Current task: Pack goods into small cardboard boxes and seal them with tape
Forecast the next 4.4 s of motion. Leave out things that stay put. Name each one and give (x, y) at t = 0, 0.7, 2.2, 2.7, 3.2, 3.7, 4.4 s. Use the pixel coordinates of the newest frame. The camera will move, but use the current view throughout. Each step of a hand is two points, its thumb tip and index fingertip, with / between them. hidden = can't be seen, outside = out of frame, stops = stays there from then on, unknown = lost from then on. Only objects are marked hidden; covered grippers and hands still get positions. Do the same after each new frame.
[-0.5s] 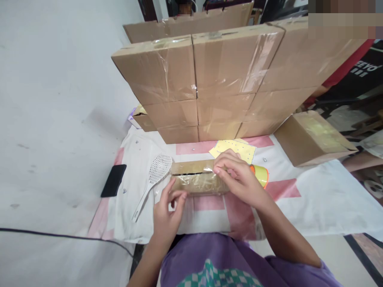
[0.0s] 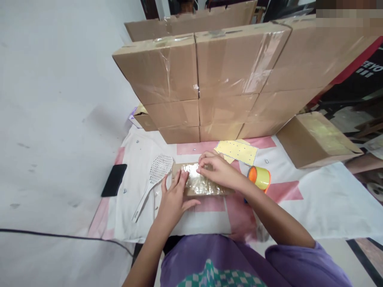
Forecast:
small taped cardboard box: (200, 179) (199, 179) hidden hidden (306, 140) stops
small cardboard box with torn patch: (144, 118) (144, 118) (144, 118) (144, 118) (144, 118) (141, 110) (140, 181)
left hand: (200, 198)/(187, 171) (192, 195)/(202, 188) (304, 195)/(307, 194) (178, 194)/(179, 197) (121, 157)/(123, 157) (132, 112)/(133, 111) unknown
right hand: (197, 171)/(202, 175) (198, 167)/(209, 157) unknown

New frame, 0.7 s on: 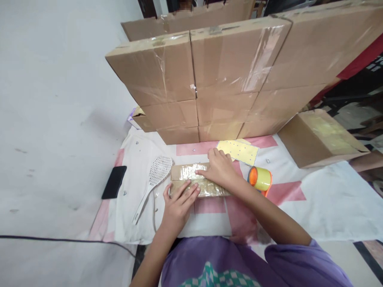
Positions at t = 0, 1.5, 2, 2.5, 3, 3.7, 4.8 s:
small taped cardboard box: (199, 180) hidden hidden (310, 137) stops
small cardboard box with torn patch: (142, 120) (142, 120) (142, 120) (142, 120) (139, 111) (139, 183) (195, 190)
purple tissue pack: (132, 118) (132, 118) (132, 118) (132, 118) (131, 114) hidden (155, 159)
left hand: (191, 197)/(201, 190) (307, 197)/(310, 196) (177, 196)/(178, 199) (120, 159)/(122, 159) (130, 113)/(131, 112) unknown

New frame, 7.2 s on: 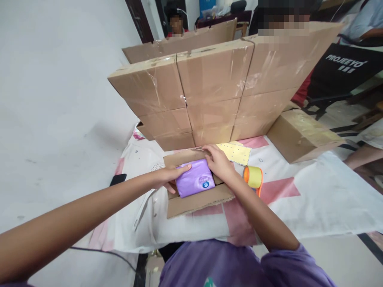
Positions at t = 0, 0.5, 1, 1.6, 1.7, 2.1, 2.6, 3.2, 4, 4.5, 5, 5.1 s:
orange and blue tape dispenser: (253, 179) (253, 179) (253, 179) (253, 179) (253, 179) (251, 185) (246, 189) (241, 212) (253, 186) (263, 187) (282, 203) (261, 189)
small cardboard box with torn patch: (200, 190) (198, 185) (198, 182) (195, 173) (195, 173) (195, 173) (196, 174) (195, 177) stops
left hand: (194, 164)/(188, 177) (188, 181)/(182, 185) (187, 179)/(186, 169) (191, 189)/(192, 170) (193, 192)/(195, 173) (190, 187)/(196, 173) (196, 188)/(203, 177) (242, 215)/(239, 182) (250, 212)/(246, 223) (245, 219)/(237, 232) (196, 207)/(199, 210) (199, 202)/(203, 202)
right hand: (207, 155)/(200, 150) (208, 155)/(201, 149) (217, 167)/(208, 167) (212, 170)/(223, 152) (215, 171)/(225, 153) (254, 181)/(260, 177) (244, 184)/(240, 182) (247, 207)/(236, 198) (276, 179)/(259, 187) (276, 173)/(263, 175) (302, 198)/(287, 197) (268, 179)/(259, 180)

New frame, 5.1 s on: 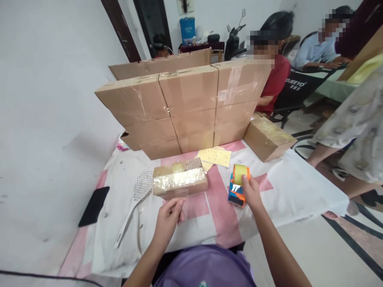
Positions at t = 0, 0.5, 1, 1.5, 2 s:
orange and blue tape dispenser: (239, 184) (228, 181) stops
left hand: (183, 200)/(188, 202) (191, 209)/(193, 202) (153, 204)/(149, 193) (179, 196)/(182, 185) (161, 190)/(151, 178)
right hand: (242, 174)/(236, 177) (198, 194)/(197, 189) (177, 166)/(181, 171) (179, 168)/(183, 163) (196, 195)/(205, 165)

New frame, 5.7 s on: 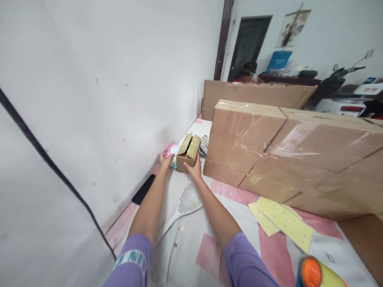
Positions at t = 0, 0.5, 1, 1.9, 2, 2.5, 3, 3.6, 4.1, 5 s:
small taped cardboard box: (189, 152) (185, 186) (235, 257) (253, 265) (253, 268) (253, 269) (238, 275) (241, 277) (241, 282) (246, 269)
pink and white tissue pack: hidden (161, 178) (235, 216) (256, 227) (256, 227) (267, 214) (240, 213) (352, 271) (231, 266) hidden
right hand: (185, 163)/(198, 153) (181, 231)/(199, 196) outside/(218, 277) outside/(319, 278) (297, 276)/(292, 249) (267, 210)/(257, 203) (244, 228)/(241, 202) outside/(354, 237) (237, 286)/(224, 248) (298, 286)/(283, 279)

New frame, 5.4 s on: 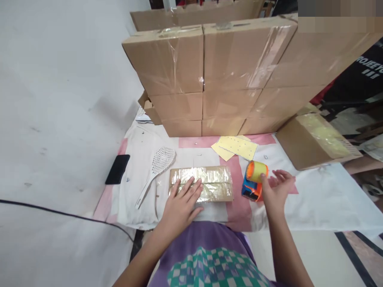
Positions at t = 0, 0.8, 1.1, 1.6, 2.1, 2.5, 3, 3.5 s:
orange and blue tape dispenser: (254, 180) (254, 198) (262, 196) (265, 194) (268, 193) (247, 180) stops
left hand: (203, 207)/(203, 186) (232, 218)/(229, 195) (252, 224)/(256, 229) (241, 234)/(247, 242) (200, 205)/(202, 207) (194, 204)/(197, 200) (191, 213)/(195, 214) (195, 197)/(199, 203)
right hand: (260, 175)/(275, 169) (276, 200)/(251, 196) (274, 199)/(260, 208) unknown

